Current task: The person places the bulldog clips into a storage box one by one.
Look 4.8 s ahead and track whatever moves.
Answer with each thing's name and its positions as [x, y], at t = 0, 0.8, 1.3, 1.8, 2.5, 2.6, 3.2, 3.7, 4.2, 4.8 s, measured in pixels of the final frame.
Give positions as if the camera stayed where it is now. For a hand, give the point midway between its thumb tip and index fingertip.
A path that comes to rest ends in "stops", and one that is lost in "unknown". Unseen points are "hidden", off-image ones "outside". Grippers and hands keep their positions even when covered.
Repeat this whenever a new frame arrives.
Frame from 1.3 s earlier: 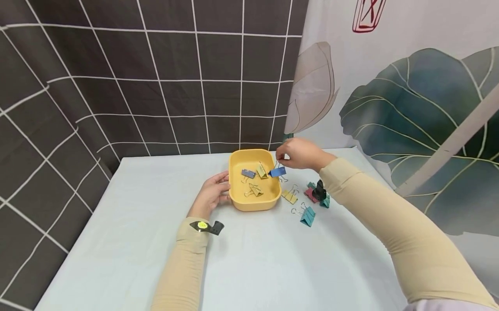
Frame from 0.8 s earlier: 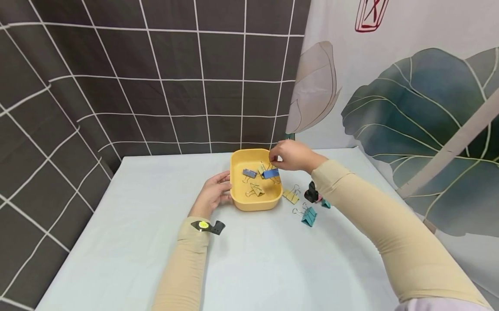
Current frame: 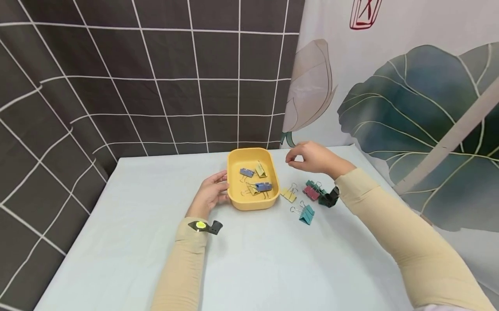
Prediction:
teal bulldog clip: [307, 214] [307, 214] [307, 215] [306, 215] [298, 196] [296, 192] [282, 178] [272, 174] [268, 171] [266, 178]
right hand: [292, 165] [305, 202] [303, 209] [305, 208] [301, 188] [299, 185] [286, 169] [275, 164] [272, 162] [270, 162]

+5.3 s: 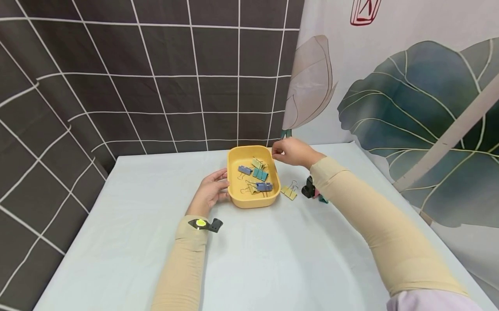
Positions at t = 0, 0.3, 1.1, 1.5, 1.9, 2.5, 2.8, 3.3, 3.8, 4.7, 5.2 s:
yellow bulldog clip: [289, 194] [289, 194] [289, 194] [290, 193] [291, 190] [292, 180] [292, 174] [287, 170] [275, 168] [264, 178] [264, 178]
right hand: [277, 157] [284, 159] [296, 181] [297, 184] [298, 182] [298, 173] [297, 167] [290, 162] [278, 160] [298, 164] [322, 165]

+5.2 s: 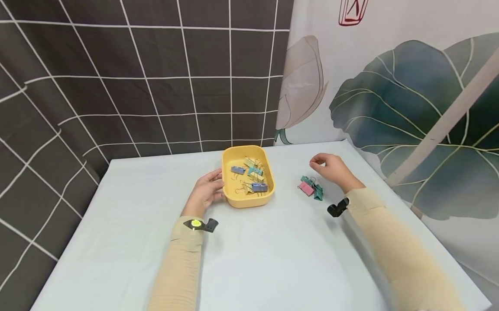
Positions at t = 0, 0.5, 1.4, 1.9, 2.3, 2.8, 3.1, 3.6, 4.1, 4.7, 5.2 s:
pink bulldog clip: [306, 188] [306, 188] [306, 187] [302, 182] [301, 179] [294, 173] [286, 169] [272, 169] [266, 169] [259, 183] [259, 183]
right hand: [315, 164] [321, 172] [316, 176] [312, 170] [311, 167] [302, 161] [293, 156] [277, 156] [270, 158] [275, 153] [295, 151]

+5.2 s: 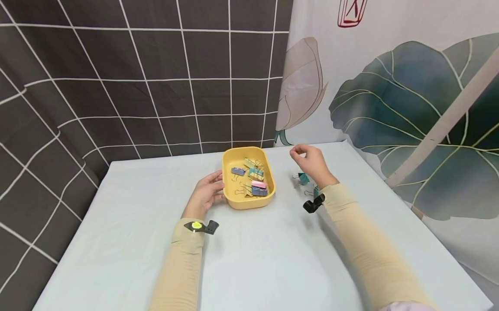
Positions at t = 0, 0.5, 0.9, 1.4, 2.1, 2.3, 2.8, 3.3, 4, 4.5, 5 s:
teal bulldog clip: [303, 179] [303, 179] hidden hidden hidden [303, 183] [296, 175] [287, 166] [273, 162] [261, 164] [255, 167]
right hand: [295, 152] [302, 163] [295, 181] [297, 186] [301, 181] [301, 176] [297, 167] [289, 157] [275, 151] [262, 154] [255, 157]

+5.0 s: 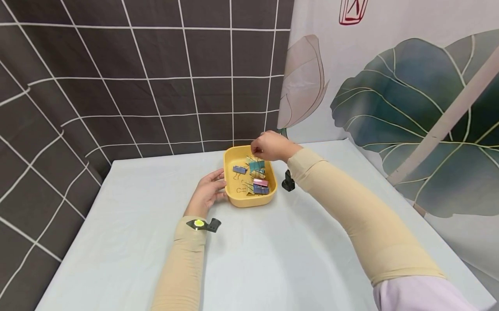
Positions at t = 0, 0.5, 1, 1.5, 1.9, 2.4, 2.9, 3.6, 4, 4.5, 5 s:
teal bulldog clip: [257, 165] [237, 183] stops
teal bulldog clip: [320, 192] [320, 192] [320, 192] [320, 192] [320, 192] [320, 192] [314, 185] [289, 164] [275, 159] [262, 161] [251, 175]
right hand: [257, 155] [258, 153] [275, 148] [304, 161] [316, 177] [320, 186] [318, 178] [294, 156] [279, 152] [264, 153] [258, 152]

